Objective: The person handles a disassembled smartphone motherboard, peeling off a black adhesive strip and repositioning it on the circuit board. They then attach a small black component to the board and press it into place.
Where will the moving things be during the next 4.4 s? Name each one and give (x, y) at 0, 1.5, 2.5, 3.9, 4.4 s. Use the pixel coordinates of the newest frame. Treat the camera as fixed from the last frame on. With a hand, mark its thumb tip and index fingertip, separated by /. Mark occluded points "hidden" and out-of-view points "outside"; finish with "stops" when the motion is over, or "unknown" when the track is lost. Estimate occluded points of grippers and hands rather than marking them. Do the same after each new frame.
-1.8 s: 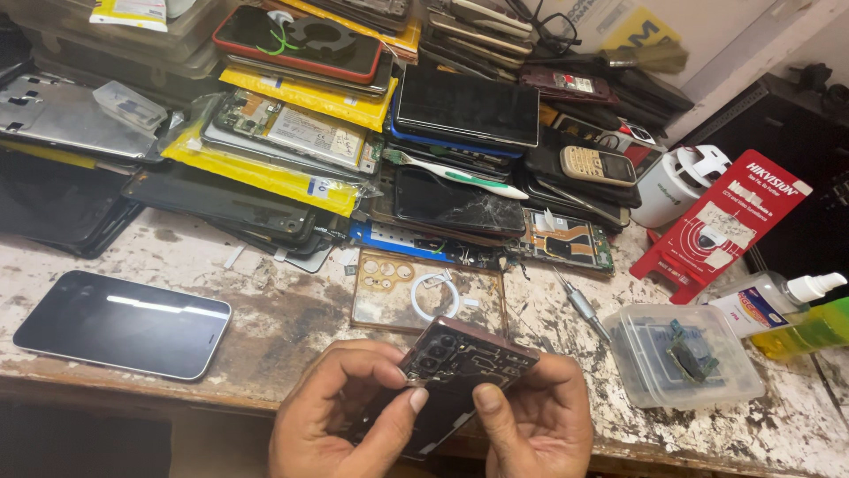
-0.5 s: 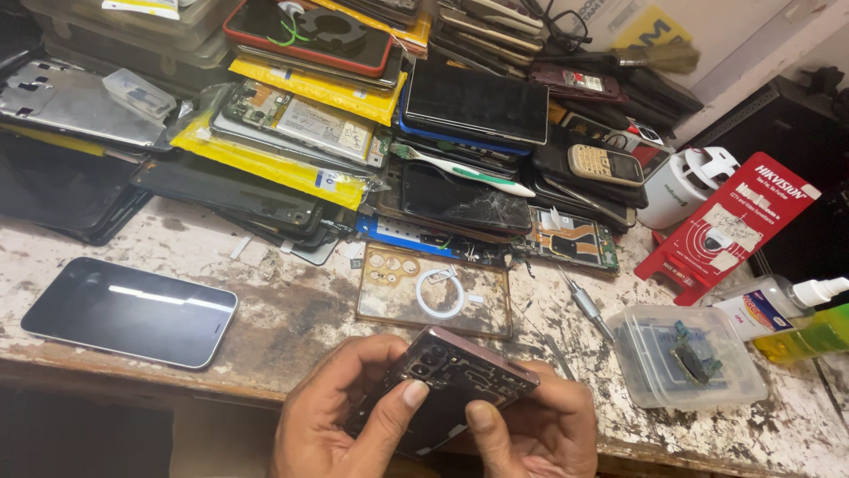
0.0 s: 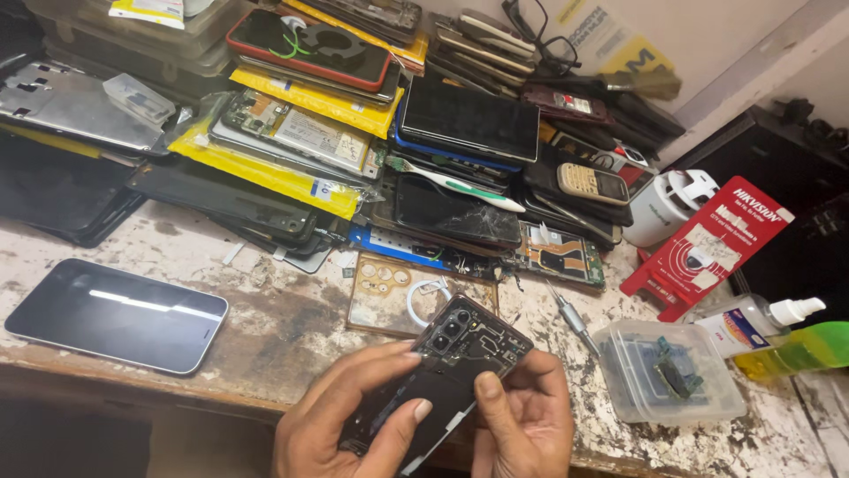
disassembled smartphone with exposed motherboard: (440, 380) (432, 444) (434, 441) outside outside
left hand: (418, 406)/(409, 361) (390, 463)/(386, 439) (390, 462)/(387, 446) outside outside
right hand: (486, 376)/(508, 355) (452, 457)/(442, 438) (429, 455)/(447, 437) outside/(456, 448) outside/(454, 461)

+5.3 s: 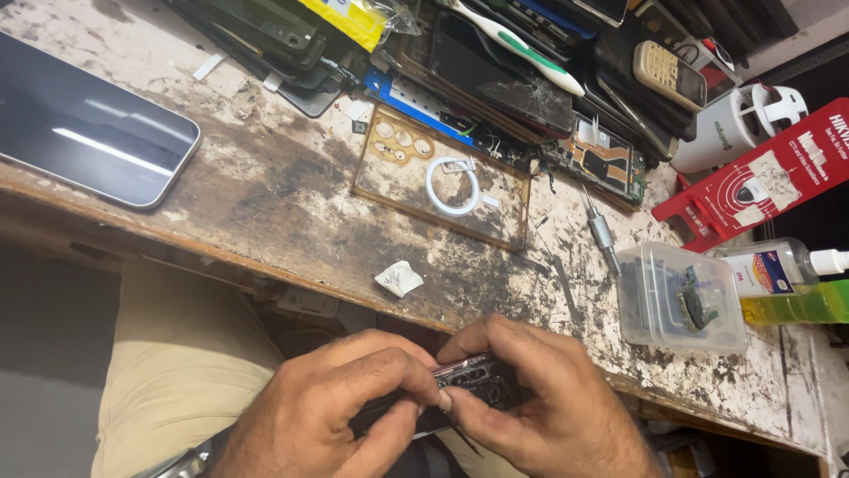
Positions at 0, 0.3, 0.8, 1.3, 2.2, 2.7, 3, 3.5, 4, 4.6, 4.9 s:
disassembled smartphone with exposed motherboard: (454, 392) (454, 393) (451, 396) (450, 394) (453, 403) (452, 402) (464, 357) (454, 402) (448, 409) (438, 413) (433, 415)
left hand: (413, 412)/(427, 394) (417, 409)/(428, 391) (410, 411)/(412, 389) (415, 408)/(411, 378) (399, 415)/(422, 403) (407, 415)/(422, 394) (417, 378)/(414, 341) (401, 404)/(427, 341) (405, 415)/(413, 406) (397, 425)/(417, 412) (394, 428)/(405, 412)
right hand: (449, 403)/(449, 360) (453, 403)/(453, 362) (444, 407)/(445, 363) (446, 400)/(447, 364) (450, 412)/(452, 357) (449, 403)/(447, 364) (483, 411)/(505, 352) (470, 428)/(492, 417) (475, 434)/(486, 427) (462, 437)/(477, 437) (451, 438)/(465, 432)

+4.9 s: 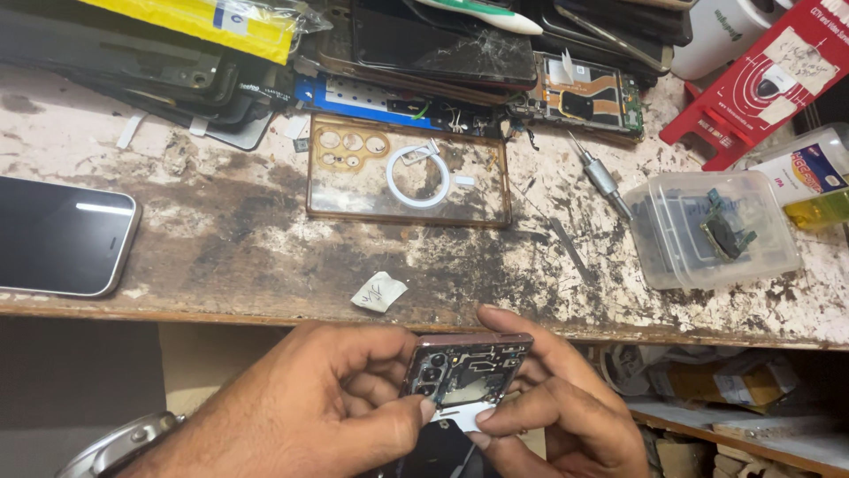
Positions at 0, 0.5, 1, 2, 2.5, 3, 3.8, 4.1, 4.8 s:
disassembled smartphone with exposed motherboard: (454, 404) (445, 400) (442, 399) (434, 400) (433, 402) (436, 390) (494, 241) (500, 235) (507, 242)
left hand: (416, 425)/(429, 404) (406, 418)/(421, 408) (397, 422)/(421, 393) (399, 427)/(390, 425) (393, 433)/(402, 419) (388, 410)/(402, 395) (459, 260)/(468, 209) (472, 253)/(470, 209) (474, 266)/(474, 206)
right hand: (475, 423)/(486, 416) (464, 423)/(472, 415) (481, 437)/(512, 333) (447, 453)/(446, 442) (448, 446)/(464, 429) (452, 432)/(466, 416) (487, 281)/(487, 269) (495, 278)/(493, 261) (511, 275)/(502, 263)

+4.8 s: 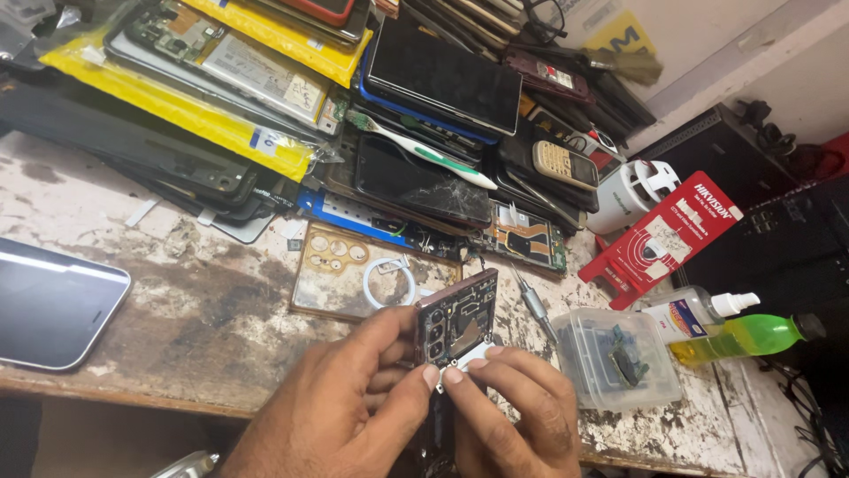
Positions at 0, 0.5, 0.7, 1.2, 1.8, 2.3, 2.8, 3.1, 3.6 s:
disassembled smartphone with exposed motherboard: (455, 356) (470, 358) (472, 358) (464, 353) (463, 356) (462, 365) (466, 368) (463, 366) (463, 362)
left hand: (426, 376)/(429, 319) (436, 391)/(450, 332) (439, 389)/(453, 333) (435, 362)/(449, 328) (432, 374)/(435, 319) (427, 377)/(443, 330) (435, 380)/(438, 325) (436, 377)/(446, 323) (432, 379)/(432, 320)
right hand: (454, 386)/(450, 375) (472, 392)/(466, 377) (476, 388)/(469, 373) (482, 379)/(466, 354) (480, 401)/(455, 365) (472, 388)/(469, 371) (471, 389)/(466, 373) (470, 389)/(463, 367) (477, 420)/(455, 375)

